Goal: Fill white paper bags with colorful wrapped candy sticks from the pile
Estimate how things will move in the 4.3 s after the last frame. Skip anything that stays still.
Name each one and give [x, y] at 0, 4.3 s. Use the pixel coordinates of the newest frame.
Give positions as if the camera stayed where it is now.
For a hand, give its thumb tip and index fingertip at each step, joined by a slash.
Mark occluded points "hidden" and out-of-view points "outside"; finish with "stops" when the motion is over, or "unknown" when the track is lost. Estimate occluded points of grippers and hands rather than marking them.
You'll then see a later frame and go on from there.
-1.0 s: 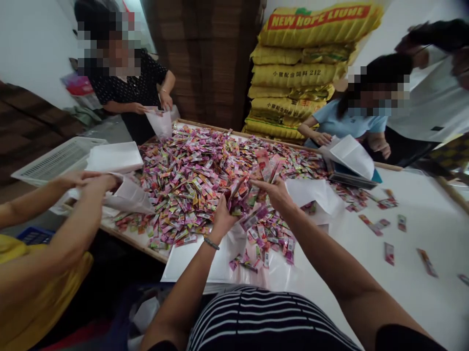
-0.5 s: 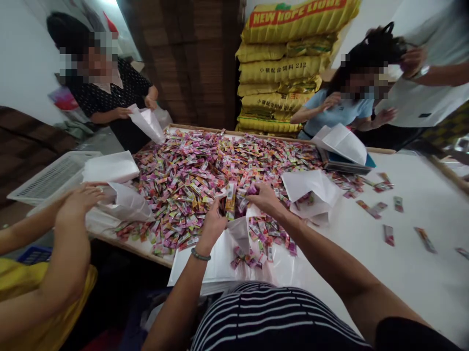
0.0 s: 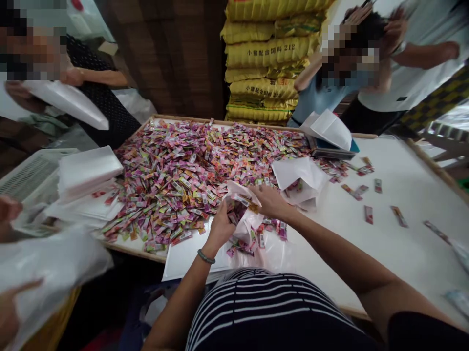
white paper bag: [244, 211] [295, 165]
left hand: [232, 226]/[229, 197] [237, 250]/[239, 250]
right hand: [253, 205]/[248, 190] [263, 227]/[262, 225]

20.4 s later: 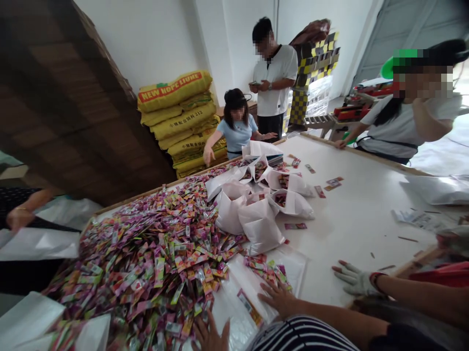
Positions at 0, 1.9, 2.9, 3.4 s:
right hand: [268, 320]/[256, 298] [278, 298]/[266, 271] [286, 293]/[277, 282] [276, 283]/[270, 272]

